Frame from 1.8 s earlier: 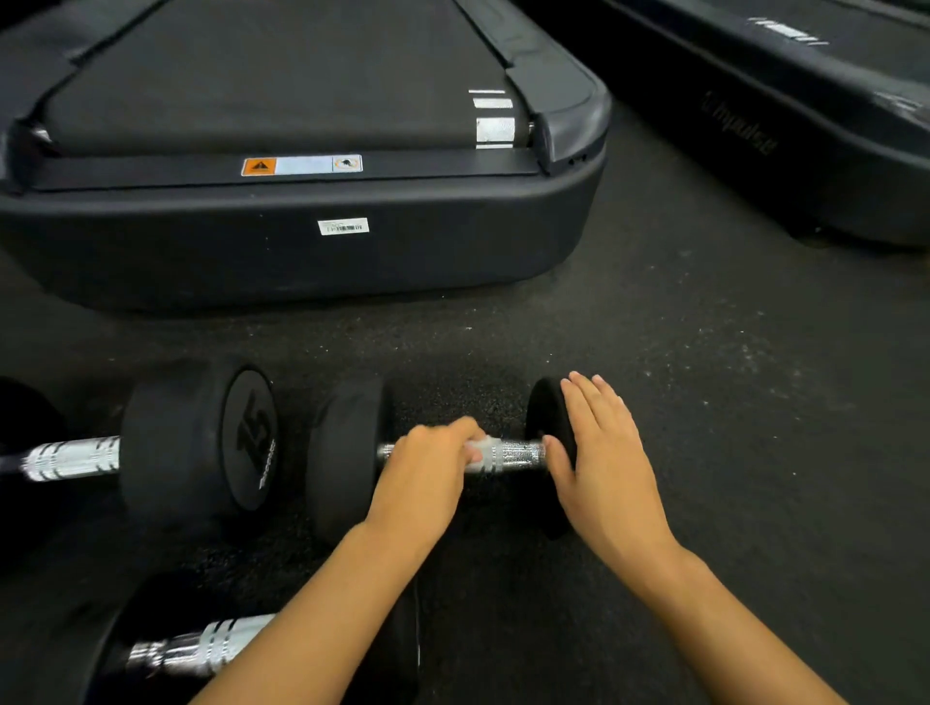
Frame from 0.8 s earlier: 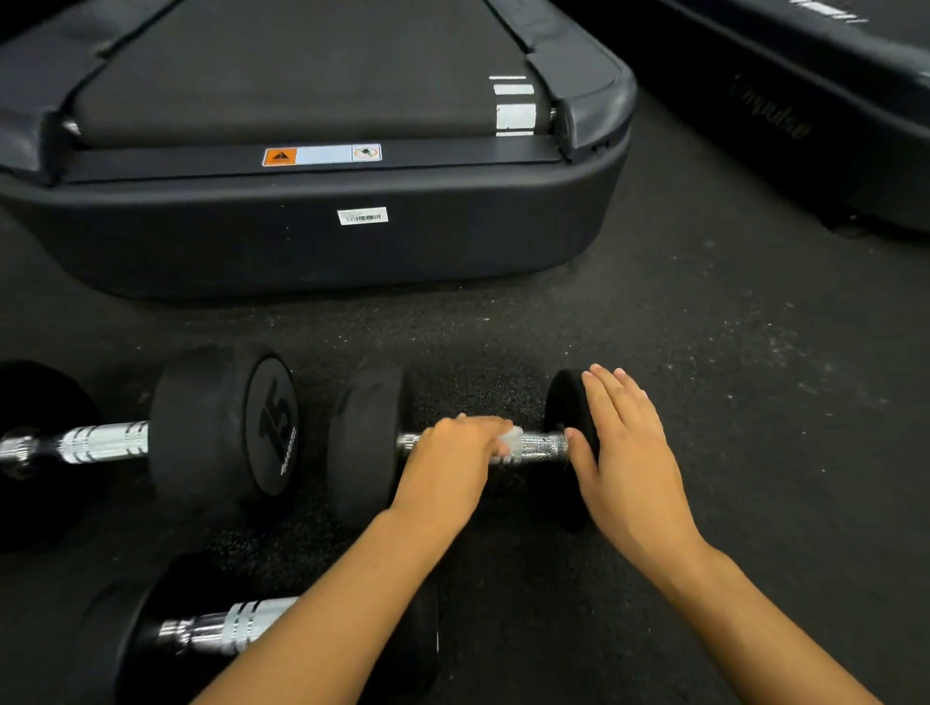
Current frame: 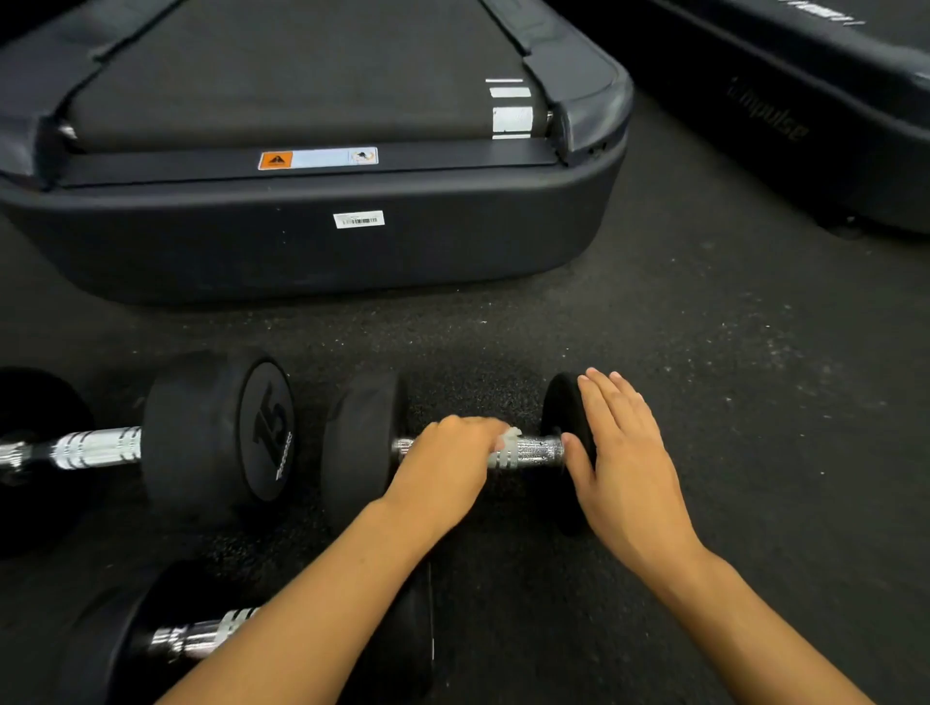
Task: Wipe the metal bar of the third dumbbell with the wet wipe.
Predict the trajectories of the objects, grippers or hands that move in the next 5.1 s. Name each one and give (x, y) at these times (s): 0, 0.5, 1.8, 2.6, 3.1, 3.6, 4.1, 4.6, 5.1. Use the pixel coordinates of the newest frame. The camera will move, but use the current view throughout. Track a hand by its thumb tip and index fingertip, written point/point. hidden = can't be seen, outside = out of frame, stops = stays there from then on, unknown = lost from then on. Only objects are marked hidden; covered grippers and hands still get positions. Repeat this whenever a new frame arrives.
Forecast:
white wet wipe: (506, 439) (500, 448) (489, 447) (494, 444) (497, 443) (512, 430) (506, 434) (518, 444) (552, 439)
left hand: (487, 443)/(509, 430) (484, 450)/(505, 437) (478, 455)/(483, 443) (510, 472)/(520, 475) (486, 434)/(497, 427) (498, 428)/(503, 430) (491, 430)/(496, 427) (504, 461)/(522, 442) (548, 427)/(553, 434)

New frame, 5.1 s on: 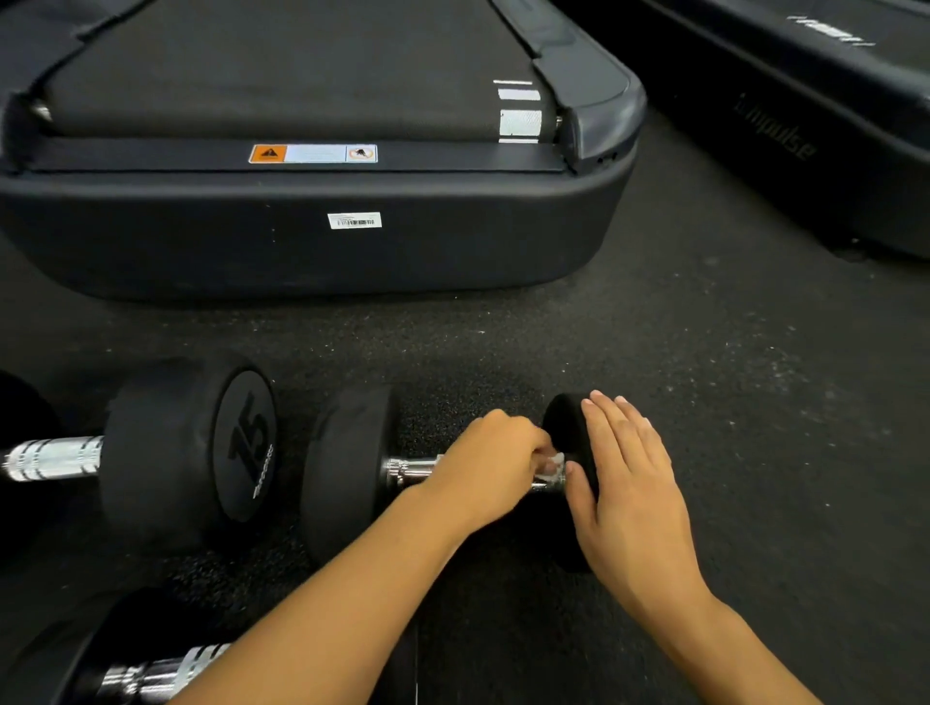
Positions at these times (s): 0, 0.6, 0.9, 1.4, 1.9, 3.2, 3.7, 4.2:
left hand: (548, 451)/(553, 458) (544, 497)/(545, 475) (550, 476)/(549, 472) (551, 441)/(539, 452) (538, 499)/(544, 476) (530, 488)/(545, 470) (531, 492)/(539, 472) (553, 463)/(545, 460)

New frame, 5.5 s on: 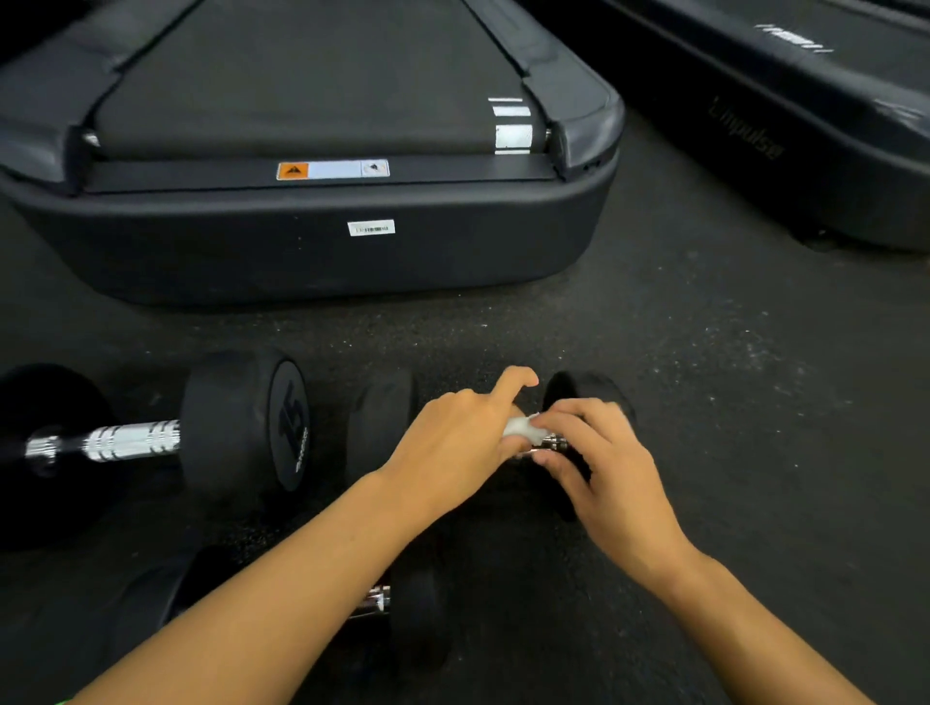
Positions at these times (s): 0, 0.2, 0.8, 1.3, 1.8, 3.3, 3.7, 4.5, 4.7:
white wet wipe: (522, 432) (498, 438) (481, 436) (427, 435) (435, 428) (429, 440) (424, 433) (425, 436) (428, 446)
left hand: (534, 435)/(540, 370) (517, 444)/(522, 377) (436, 450)/(421, 368) (442, 469)/(418, 365) (446, 472)/(419, 362) (447, 486)/(422, 362) stops
right hand: (537, 451)/(530, 421) (515, 435)/(509, 438) (490, 433)/(480, 438) (435, 448)/(417, 419) (439, 417)/(430, 418) (444, 440)/(425, 419) (433, 419)/(432, 412) (436, 423)/(427, 420) (439, 439)/(427, 427)

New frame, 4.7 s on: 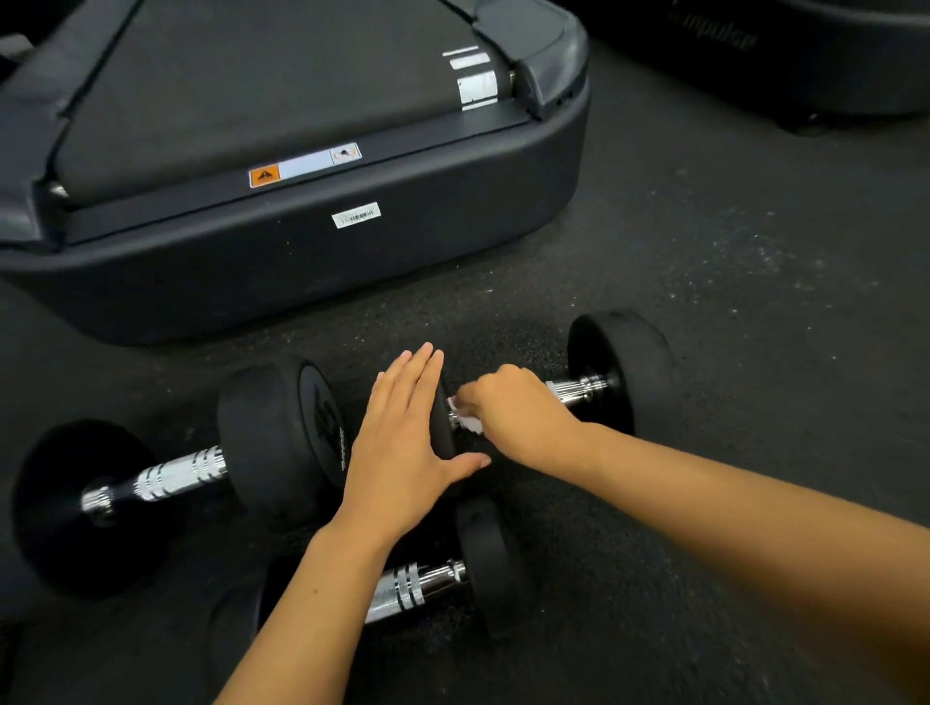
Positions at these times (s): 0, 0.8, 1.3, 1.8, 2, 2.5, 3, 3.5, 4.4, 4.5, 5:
white wet wipe: (465, 417) (462, 415) (457, 408) (464, 406) (474, 407) (475, 412) (484, 403) (497, 411) (511, 402) (522, 394) (507, 398)
right hand: (474, 407)/(459, 400) (475, 425)/(457, 403) (476, 435)/(460, 409) (470, 398)/(470, 398) (471, 393)/(476, 400) (484, 411)/(462, 400) (492, 397)/(481, 396) (527, 412)/(490, 399) (535, 399)/(508, 395) (539, 386)/(527, 384) (522, 389)/(508, 397)

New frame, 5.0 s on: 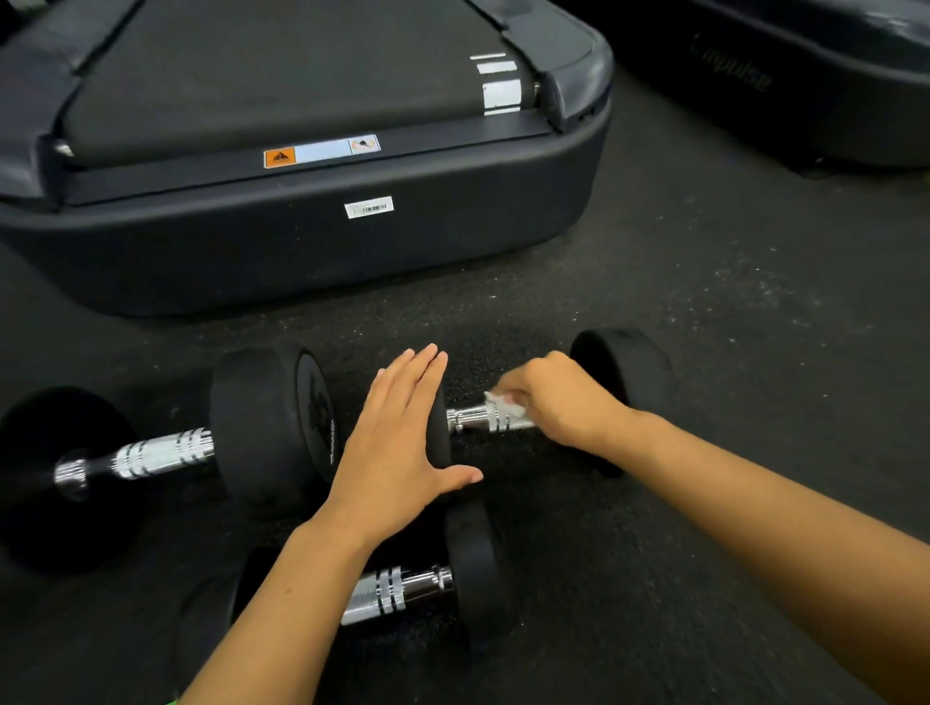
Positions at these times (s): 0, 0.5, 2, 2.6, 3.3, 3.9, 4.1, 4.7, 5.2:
white wet wipe: (504, 406) (512, 397) (555, 400) (575, 386) (592, 396) (581, 383) (585, 387) (584, 399) (583, 409)
left hand: (485, 470)/(445, 344) (484, 467)/(444, 344) (552, 402)/(561, 385) (582, 378)/(581, 389) (586, 395)/(580, 398) (571, 376)/(574, 383) (568, 384)/(567, 379) (572, 369)/(571, 368) (575, 414)/(576, 407)
right hand: (520, 398)/(506, 405) (527, 395)/(516, 386) (598, 376)/(601, 318) (602, 375)/(600, 324) (604, 374)/(599, 328) (602, 366)/(597, 322) (603, 373)/(598, 324) stops

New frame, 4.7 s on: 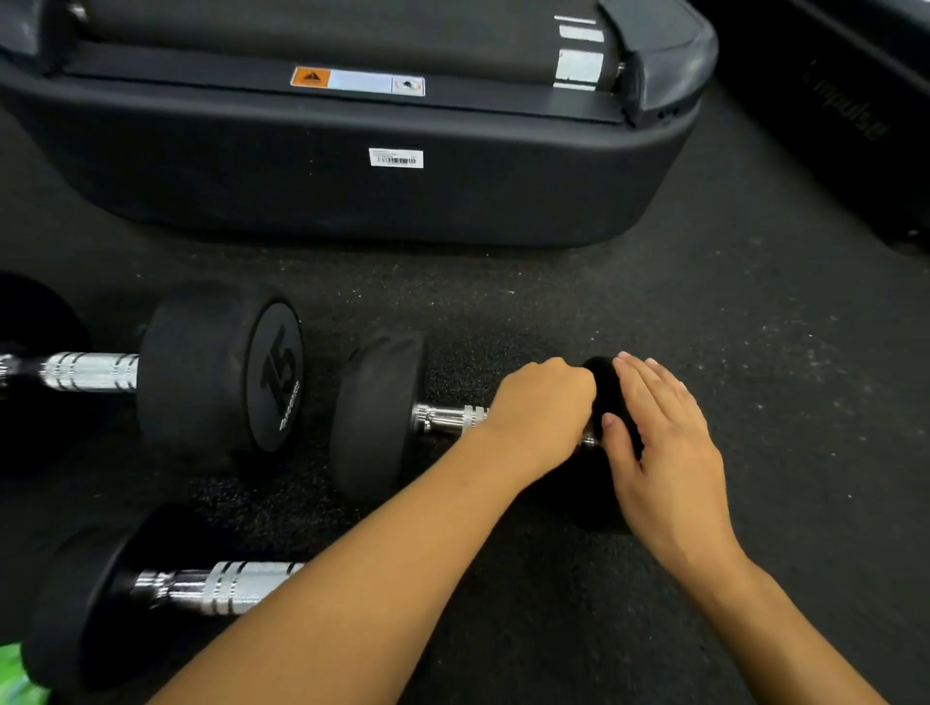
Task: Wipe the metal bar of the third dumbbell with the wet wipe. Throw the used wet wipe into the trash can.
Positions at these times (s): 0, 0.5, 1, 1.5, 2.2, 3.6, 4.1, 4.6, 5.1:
white wet wipe: (576, 433) (572, 444) (588, 440) (559, 440) (562, 433) (555, 432) (463, 517) (217, 692) hidden
left hand: (572, 396)/(571, 394) (560, 449)/(564, 439) (566, 452)/(571, 435) (544, 453)/(550, 433) (571, 438)/(556, 429) (561, 435)/(548, 417) (484, 547)/(472, 466) outside/(223, 634) unknown
right hand: (609, 413)/(616, 354) (605, 412)/(617, 356) (606, 414)/(615, 357) (605, 414)/(612, 358) (606, 415)/(614, 357) (601, 412)/(614, 351) (458, 528)/(453, 458) outside unknown

